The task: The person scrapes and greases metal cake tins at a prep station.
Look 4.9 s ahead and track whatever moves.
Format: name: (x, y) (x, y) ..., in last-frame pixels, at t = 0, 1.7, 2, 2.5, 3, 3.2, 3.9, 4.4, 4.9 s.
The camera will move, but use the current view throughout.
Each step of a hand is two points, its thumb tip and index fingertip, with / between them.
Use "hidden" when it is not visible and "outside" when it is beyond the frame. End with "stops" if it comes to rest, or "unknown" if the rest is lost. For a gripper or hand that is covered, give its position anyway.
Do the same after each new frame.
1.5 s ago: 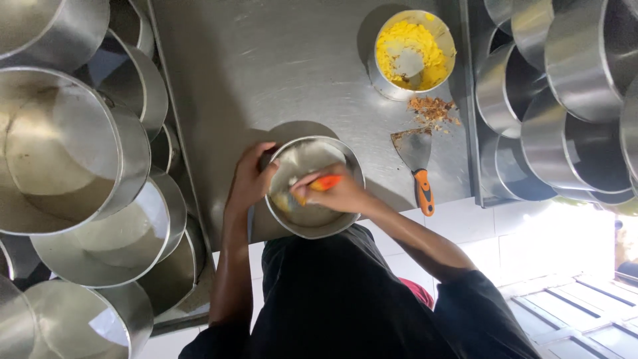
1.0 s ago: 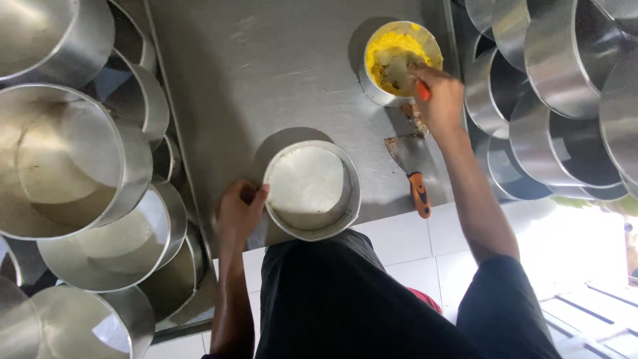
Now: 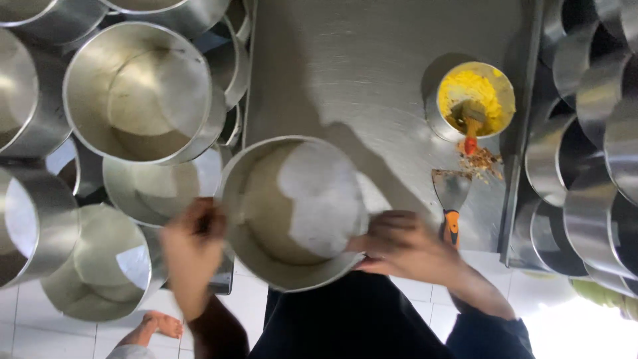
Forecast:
round metal cake tin with seam: (292, 212) hidden (156, 222) stops
round metal cake tin: (623, 148) (623, 148) (623, 148) outside outside (613, 237) (341, 133) (338, 135) (348, 140)
metal scraper with orange handle: (452, 208) (452, 208) (452, 208) (452, 208) (452, 208) (452, 208) (452, 208) (456, 213) (482, 208)
right hand: (359, 272)/(349, 247) (307, 178)/(310, 131) (439, 215)/(447, 188) outside outside (564, 346)/(593, 335) (380, 181)/(377, 166) (445, 232)/(469, 232) (498, 234)/(501, 222)

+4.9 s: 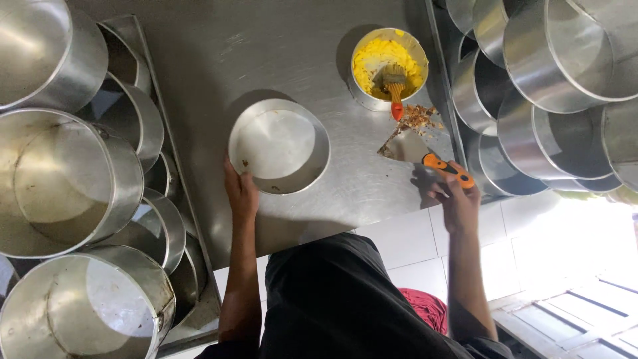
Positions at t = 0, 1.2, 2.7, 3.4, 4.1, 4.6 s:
metal scraper with orange handle: (427, 159) (303, 119) (274, 117) (252, 134) (259, 115) (280, 114)
left hand: (246, 171)/(230, 146) (279, 185)/(241, 159) (278, 190)/(240, 159) (277, 189)/(243, 157) (279, 185)/(242, 157) (282, 183)/(241, 159)
right hand: (446, 177)/(446, 165) (296, 123)/(311, 118) (273, 133)/(281, 127) (251, 140)/(262, 131) (250, 127)/(262, 125) (278, 121)/(285, 117)

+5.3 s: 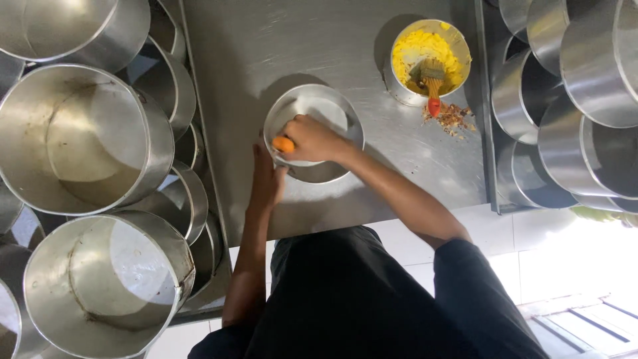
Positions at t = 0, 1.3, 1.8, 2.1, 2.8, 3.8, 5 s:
round metal cake tin: (314, 134) (322, 140) (320, 140) (320, 138) (322, 144) (323, 150) (334, 150)
metal scraper with orange handle: (286, 146) (283, 126) (285, 130) (288, 124) (285, 143) (303, 127) (305, 136)
left hand: (286, 166)/(264, 130) (297, 178)/(280, 144) (297, 176)/(278, 141) (297, 174)/(269, 138) (296, 180)/(278, 143) (292, 172)/(277, 136) (297, 175)/(287, 141)
right hand: (281, 153)/(285, 145) (284, 133)/(291, 124) (284, 136)/(291, 127) (288, 139)/(296, 130) (284, 149)/(296, 142) (304, 135)/(304, 128) (308, 144)/(311, 138)

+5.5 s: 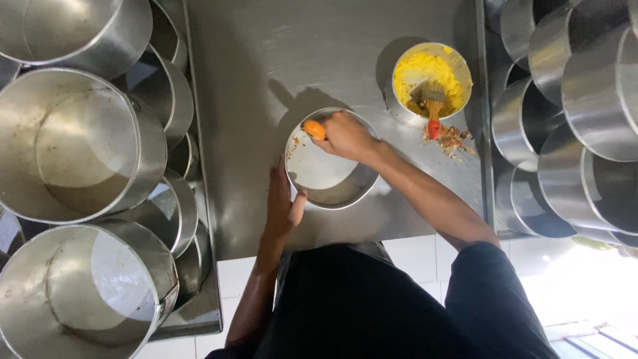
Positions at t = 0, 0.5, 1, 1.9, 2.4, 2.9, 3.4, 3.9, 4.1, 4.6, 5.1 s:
metal scraper with orange handle: (315, 130) (299, 157) (299, 156) (297, 141) (303, 130) (314, 119) (302, 155) (288, 160) (285, 165) (283, 156) (317, 123)
left hand: (303, 189)/(287, 153) (296, 188)/(287, 154) (293, 189)/(284, 155) (297, 192)/(281, 154) (297, 189)/(278, 151) (298, 189)/(279, 153) (289, 186)/(276, 150) (294, 187)/(277, 156) (292, 190)/(282, 164) (291, 189)/(278, 154) (307, 195)/(275, 163)
right hand: (312, 140)/(322, 136) (306, 158)/(312, 153) (307, 162)/(315, 158) (296, 141)/(308, 142) (298, 142)/(310, 144) (313, 131)/(328, 133) (293, 166)/(297, 158) (294, 160)/(294, 155) (294, 160)/(286, 154) (293, 160)/(291, 154) (315, 134)/(329, 134)

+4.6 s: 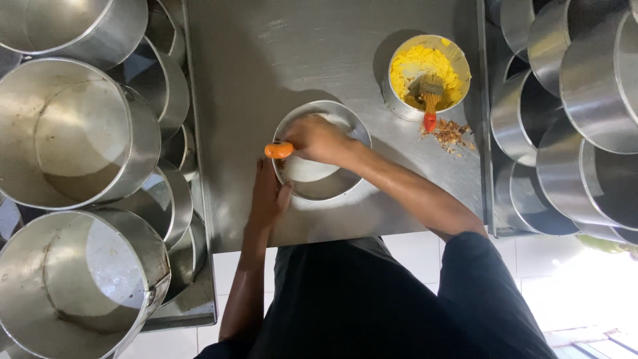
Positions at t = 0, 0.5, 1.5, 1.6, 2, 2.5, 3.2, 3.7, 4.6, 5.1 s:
round metal cake tin: (322, 151) (322, 150) (323, 160) (322, 157) (322, 158) (321, 158) (320, 156) (320, 163) (317, 163) (310, 180)
metal scraper with orange handle: (282, 151) (316, 119) (275, 162) (275, 167) (274, 165) (282, 161) (299, 140) (278, 155) (315, 135) (283, 174)
left hand: (289, 184)/(277, 149) (305, 190)/(274, 158) (285, 187)/(284, 160) (284, 187)/(285, 163) (282, 187)/(284, 164) (284, 185)/(278, 160) (297, 195)/(276, 163) (278, 189)/(267, 158) (297, 198)/(271, 162) (276, 190)/(260, 156)
right hand: (291, 156)/(290, 149) (314, 130)/(329, 130) (288, 165)/(291, 161) (288, 166)/(291, 163) (286, 175)/(290, 167) (288, 173)/(296, 165) (308, 146)/(315, 143) (279, 164)/(289, 159) (313, 141)/(320, 139) (282, 177)/(289, 172)

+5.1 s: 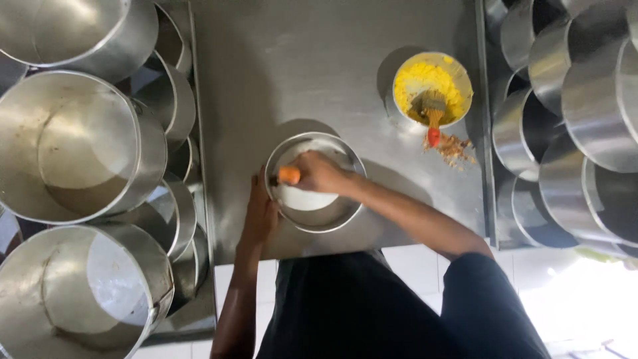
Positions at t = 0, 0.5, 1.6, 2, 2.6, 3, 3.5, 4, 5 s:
round metal cake tin: (315, 182) (318, 170) (330, 167) (332, 162) (333, 159) (335, 156) (333, 154) (337, 157) (334, 169)
metal scraper with orange handle: (288, 176) (285, 176) (334, 148) (345, 153) (349, 137) (356, 132) (352, 132) (312, 159) (330, 198)
left hand: (280, 192)/(265, 157) (289, 203)/(266, 165) (300, 190)/(282, 159) (297, 180)/(280, 153) (295, 183)/(285, 150) (297, 180)/(287, 148) (297, 178)/(286, 147) (291, 152)/(294, 137) (295, 146)/(302, 132)
right hand: (287, 178)/(293, 173) (287, 179)/(290, 174) (332, 148)/(323, 138) (331, 167)/(333, 165) (351, 144)/(338, 132) (352, 139)/(346, 132) (342, 142)/(339, 137) (310, 162)/(304, 156) (324, 198)/(324, 200)

